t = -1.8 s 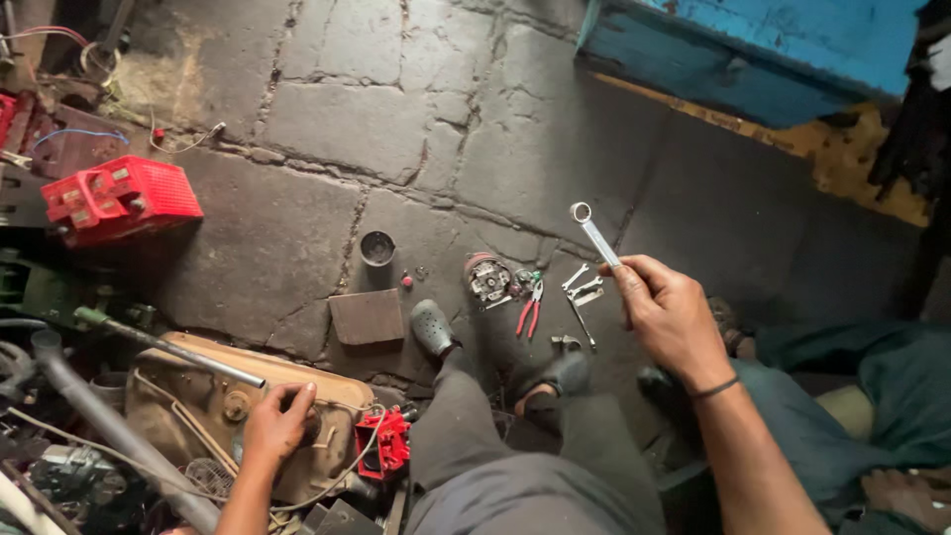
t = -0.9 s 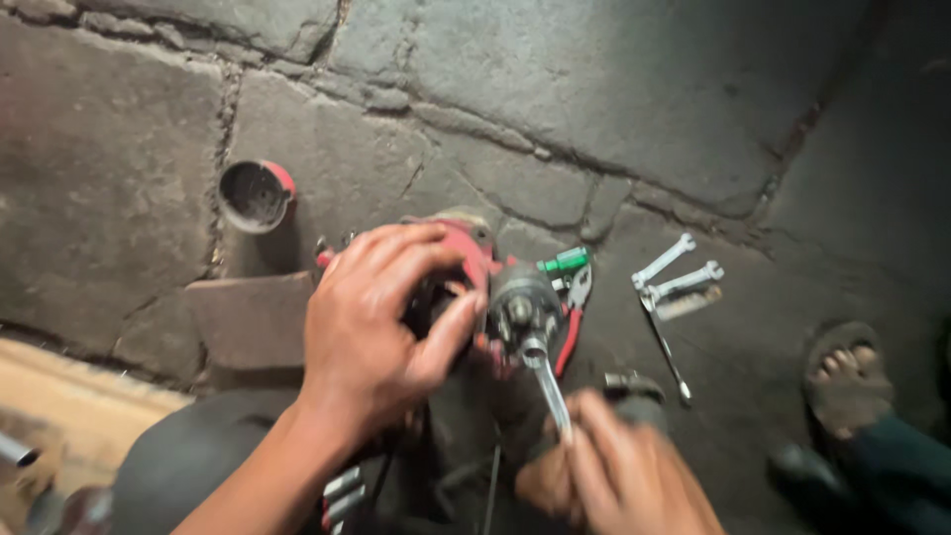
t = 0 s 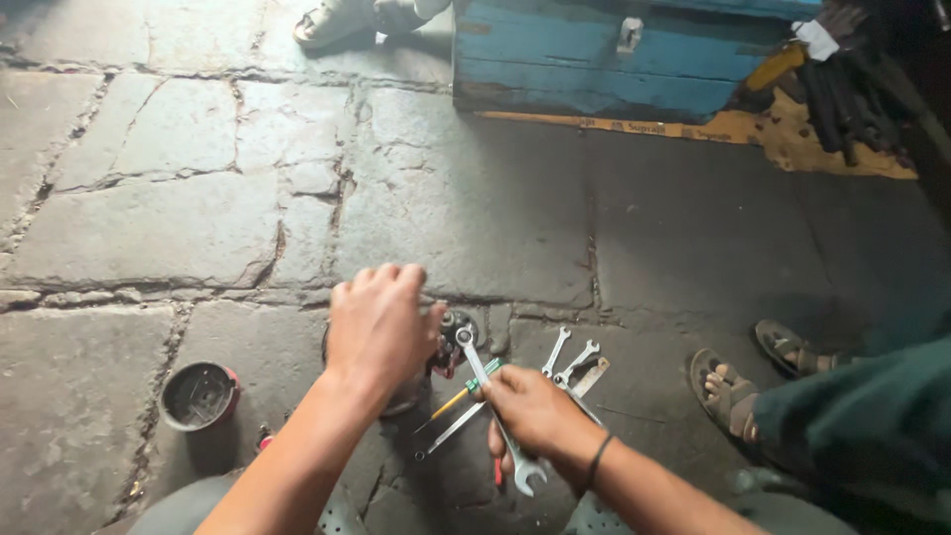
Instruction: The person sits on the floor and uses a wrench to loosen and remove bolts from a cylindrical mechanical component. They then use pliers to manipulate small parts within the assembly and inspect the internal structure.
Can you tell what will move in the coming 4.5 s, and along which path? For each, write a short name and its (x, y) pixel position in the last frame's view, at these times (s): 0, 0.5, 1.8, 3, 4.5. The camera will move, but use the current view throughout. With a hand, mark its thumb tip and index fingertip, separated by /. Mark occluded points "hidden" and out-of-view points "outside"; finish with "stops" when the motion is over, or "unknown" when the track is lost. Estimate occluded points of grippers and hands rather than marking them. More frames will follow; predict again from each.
large silver combination wrench: (496, 409) (492, 407) (518, 407) (518, 407) (534, 347)
cylindrical starter motor: (401, 357) (397, 373) (399, 393) (401, 396) (414, 369)
left hand: (440, 308)/(416, 286) (460, 337)/(424, 323) (459, 328)/(425, 344) (466, 330)/(432, 337) (455, 336)/(430, 346)
right hand: (487, 386)/(478, 406) (486, 397)/(481, 398) (518, 488)/(517, 480) outside (489, 335)/(491, 340)

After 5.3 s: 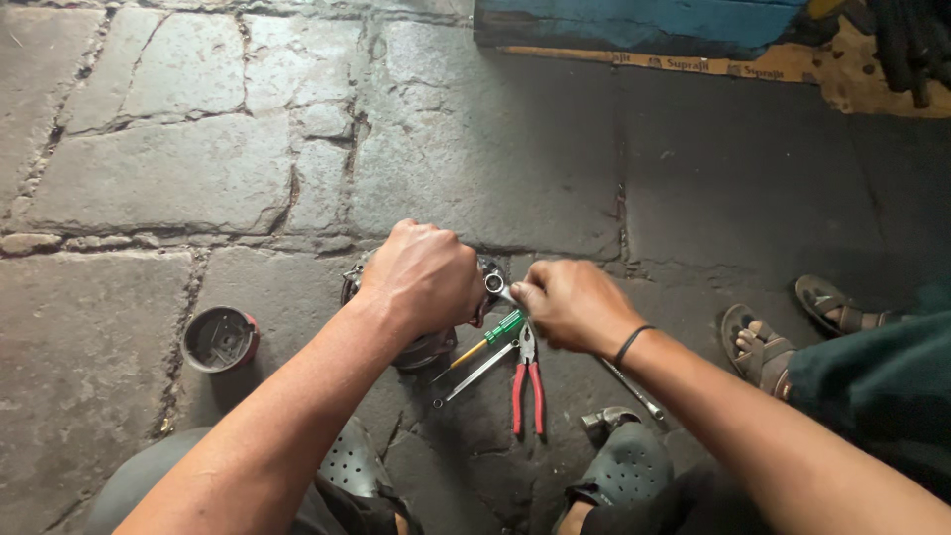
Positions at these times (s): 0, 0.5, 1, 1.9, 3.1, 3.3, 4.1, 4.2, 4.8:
large silver combination wrench: (557, 315) (563, 278) (559, 298) (578, 278) (565, 275) (574, 283) (579, 288) stops
cylindrical starter motor: (423, 315) (424, 308) (418, 315) (421, 312) (420, 317) (416, 313) (403, 304) stops
left hand: (473, 290)/(447, 292) (475, 281)/(465, 253) (481, 285)/(487, 281) (486, 263)/(475, 267) (480, 283)/(489, 260) (475, 301)/(487, 265) (490, 296)/(475, 266) (474, 296)/(477, 273) (476, 286)/(481, 269)
right hand: (512, 286)/(532, 300) (516, 266)/(527, 268) (510, 287)/(512, 282) (511, 277)/(526, 272) (540, 293)/(520, 269) (540, 282)/(538, 273) (537, 283)/(547, 277) (538, 284)/(549, 280) (532, 292)/(543, 285)

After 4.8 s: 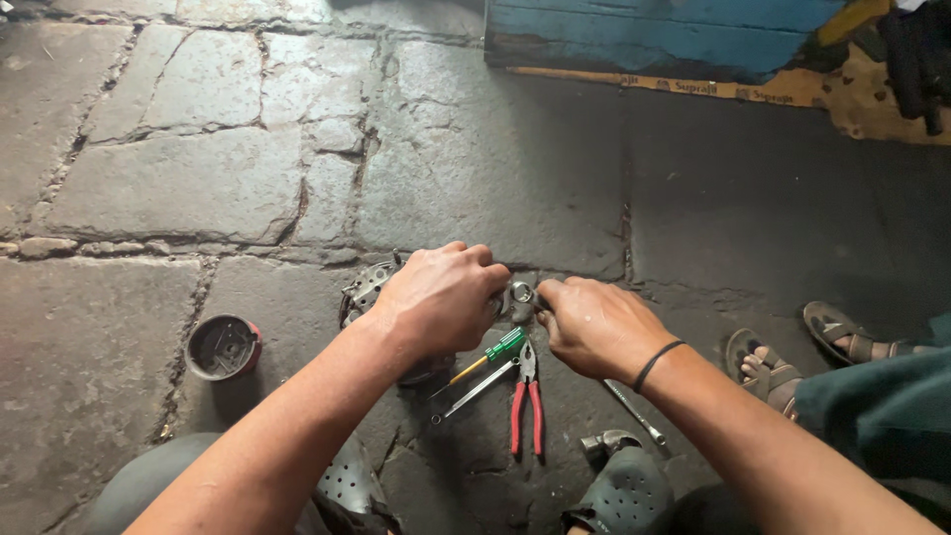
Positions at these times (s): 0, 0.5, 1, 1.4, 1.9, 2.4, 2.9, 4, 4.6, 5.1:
large silver combination wrench: (585, 318) (583, 321) (581, 323) (575, 319) (568, 307) (554, 310) (556, 319) (560, 308) stops
left hand: (485, 308)/(491, 291) (479, 317)/(493, 296) (486, 308)/(494, 290) (492, 314)/(487, 283) (476, 327)/(466, 253) (468, 264)/(425, 271) (457, 265)/(440, 261) (408, 267)/(402, 261) (446, 256)/(434, 239) (460, 277)/(450, 271)
right hand: (541, 316)/(552, 309) (539, 319)/(548, 312) (534, 321)/(545, 314) (523, 308)/(536, 307) (493, 309)/(519, 284) (500, 321)/(496, 292) (489, 324)/(506, 296) (493, 321)/(505, 294) (498, 321)/(491, 299) (491, 318)/(504, 300)

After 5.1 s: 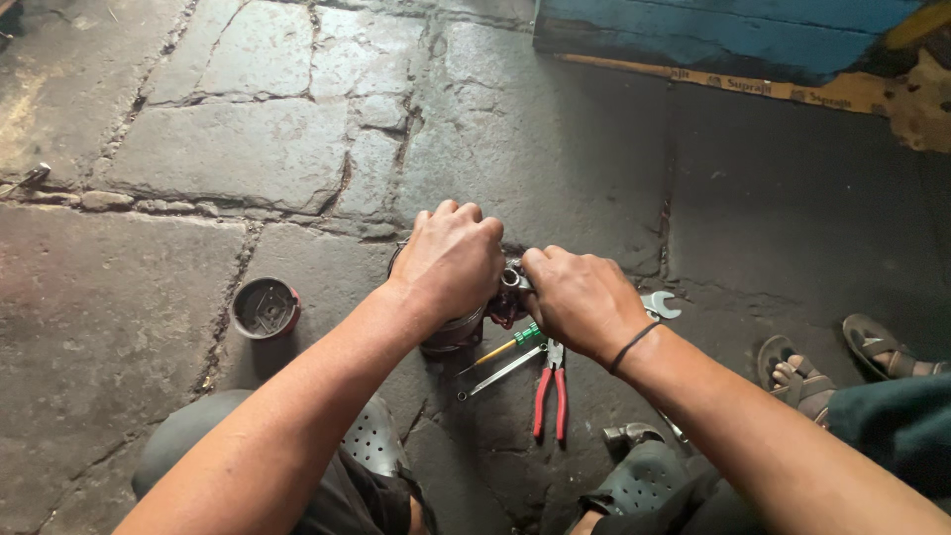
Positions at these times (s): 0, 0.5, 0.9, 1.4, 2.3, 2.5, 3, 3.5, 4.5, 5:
large silver combination wrench: (590, 291) (597, 286) (603, 331) (607, 306) (600, 319) (600, 313) (619, 289) (552, 378) (530, 383) (619, 307)
left hand: (498, 251)/(488, 245) (495, 253)/(489, 248) (513, 271)/(503, 264) (508, 279)/(495, 265) (518, 280)/(493, 265) (524, 290)/(493, 268) stops
right hand: (526, 294)/(539, 277) (533, 294)/(543, 271) (548, 300)/(553, 312) (545, 290)/(544, 287) (558, 269)/(562, 260) (545, 287)/(547, 299) (578, 295)/(556, 271) (531, 347)/(550, 345) (512, 351)/(537, 379) (573, 312)/(564, 297)

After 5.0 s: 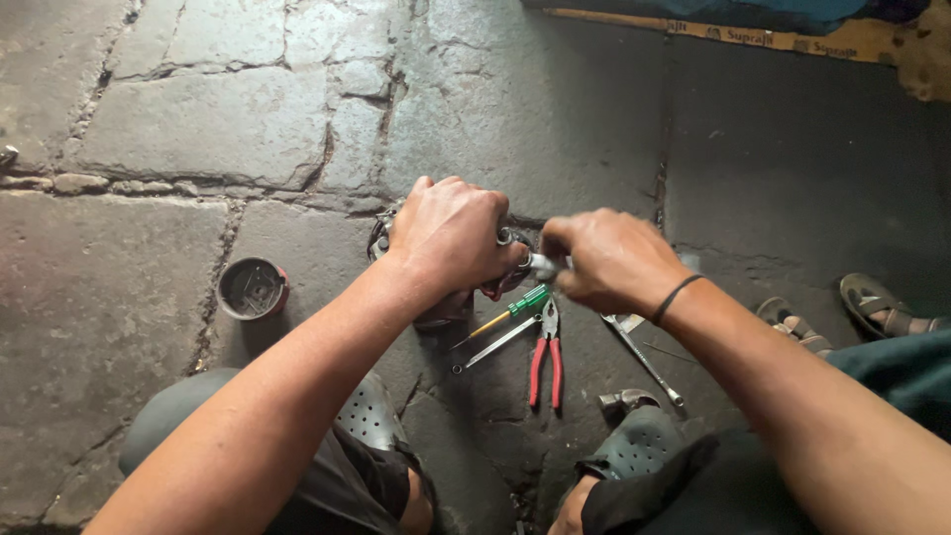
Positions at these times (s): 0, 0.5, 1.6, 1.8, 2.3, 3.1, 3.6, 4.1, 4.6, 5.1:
large silver combination wrench: (609, 269) (535, 349) (584, 330) (533, 347) (610, 274) (562, 345) (591, 317) (601, 247) (523, 357) (576, 270)
left hand: (519, 256)/(487, 234) (523, 260)/(490, 233) (498, 257)/(499, 231) (515, 261)/(500, 230) (517, 254)/(493, 231) (517, 258)/(499, 232) (517, 254)/(495, 232) (518, 253)/(497, 230) (520, 261)/(498, 227) (510, 258)/(485, 226)
right hand: (563, 276)/(554, 261) (520, 318)/(538, 312) (528, 262)/(528, 297) (528, 269)/(507, 294) (537, 253)/(549, 254) (526, 294)/(538, 276) (544, 293)/(553, 275) (569, 256)/(564, 247) (500, 329)/(522, 339) (544, 280)/(535, 258)

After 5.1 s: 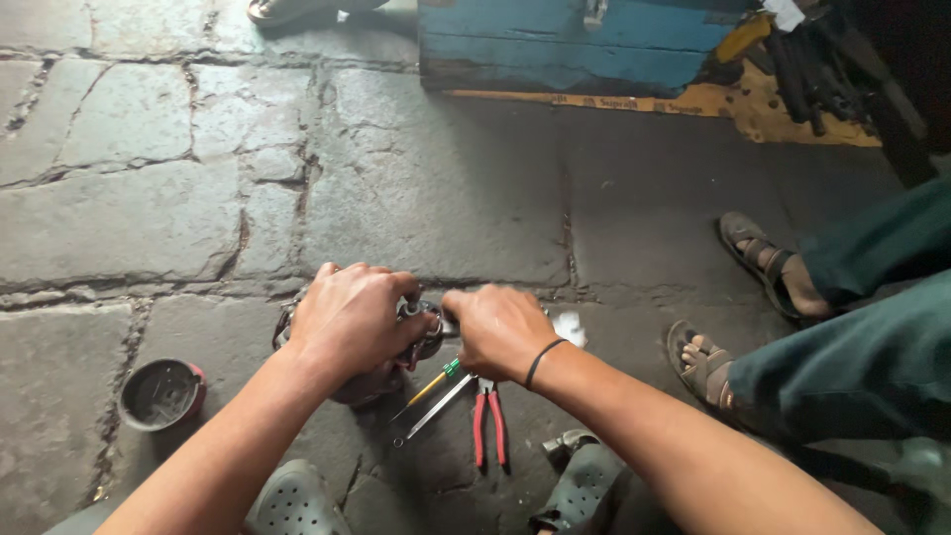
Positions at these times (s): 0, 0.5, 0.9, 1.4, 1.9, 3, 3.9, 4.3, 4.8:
large silver combination wrench: (502, 328) (467, 408) (442, 416) (515, 297) (522, 301) (482, 401) (500, 327) (499, 332) (507, 311)
left hand: (434, 328)/(407, 299) (443, 318)/(422, 296) (443, 322)/(422, 292) (442, 324)/(418, 303) (439, 325)/(420, 303) (442, 327)/(424, 300) (409, 256)/(410, 251) (410, 258)/(410, 252) (417, 259)/(411, 258)
right hand: (472, 344)/(462, 322) (442, 372)/(457, 358) (416, 373)/(449, 397) (482, 314)/(470, 303) (481, 320)/(468, 306) (460, 370)/(473, 348) (438, 339)/(454, 310) (443, 337)/(448, 306) (454, 324)/(458, 317)

